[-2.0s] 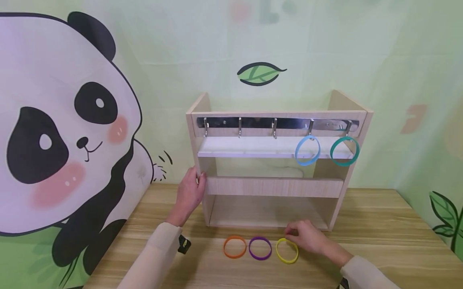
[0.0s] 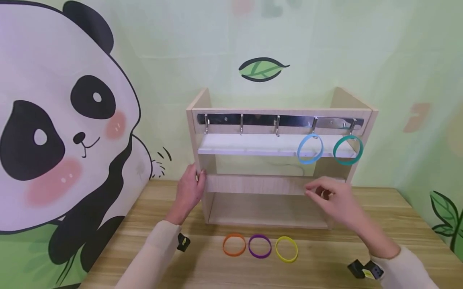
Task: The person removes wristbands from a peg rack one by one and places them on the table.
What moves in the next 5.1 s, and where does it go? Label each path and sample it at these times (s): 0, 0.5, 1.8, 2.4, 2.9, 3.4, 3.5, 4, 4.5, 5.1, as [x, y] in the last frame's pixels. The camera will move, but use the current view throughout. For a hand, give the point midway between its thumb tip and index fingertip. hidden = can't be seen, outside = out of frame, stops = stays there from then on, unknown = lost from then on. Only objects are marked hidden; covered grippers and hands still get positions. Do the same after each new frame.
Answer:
light blue wristband: [310, 149] [310, 149] [310, 149] [310, 149] [316, 152] [315, 153] [316, 153] [319, 158] [320, 172] [321, 190]
right hand: [298, 189] [310, 167] [311, 138] [311, 140] [312, 138] [313, 138] [313, 138] [315, 142] [316, 156] [315, 174]

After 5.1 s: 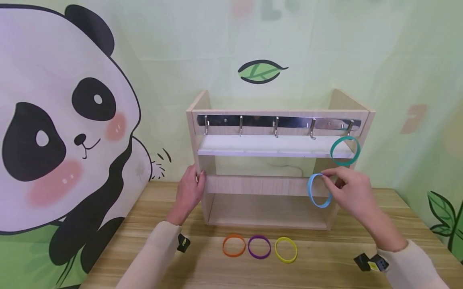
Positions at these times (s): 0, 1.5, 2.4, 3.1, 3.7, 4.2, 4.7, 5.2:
light blue wristband: [320, 190] [316, 239] [316, 251] stops
right hand: [314, 175] [306, 220] [304, 231] [302, 230] [303, 226] [308, 216] [323, 198] [340, 176]

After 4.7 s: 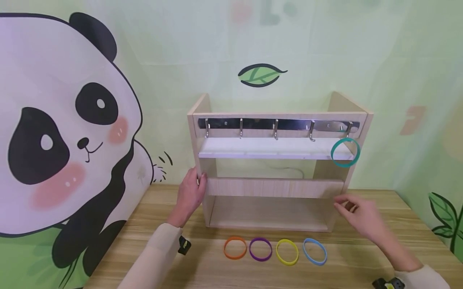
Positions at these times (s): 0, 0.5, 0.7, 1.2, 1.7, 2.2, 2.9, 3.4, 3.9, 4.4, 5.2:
teal green wristband: [345, 153] [345, 153] [345, 153] [345, 153] [345, 153] [344, 153] [346, 156] [344, 160] [338, 174] [335, 191] [332, 211]
right hand: [324, 200] [340, 178] [344, 170] [351, 152] [345, 146] [342, 143] [343, 141] [340, 145] [334, 159] [329, 176] [325, 196]

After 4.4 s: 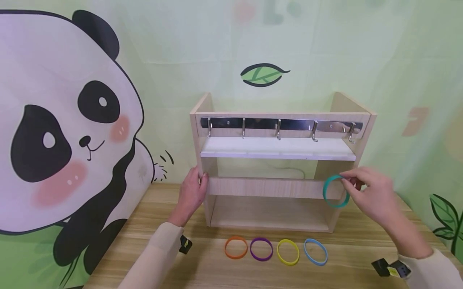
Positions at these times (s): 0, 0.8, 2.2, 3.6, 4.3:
teal green wristband: [336, 192] [333, 211] [302, 252] [270, 281] [272, 280]
right hand: [331, 177] [326, 196] [292, 232] [263, 262] [264, 259]

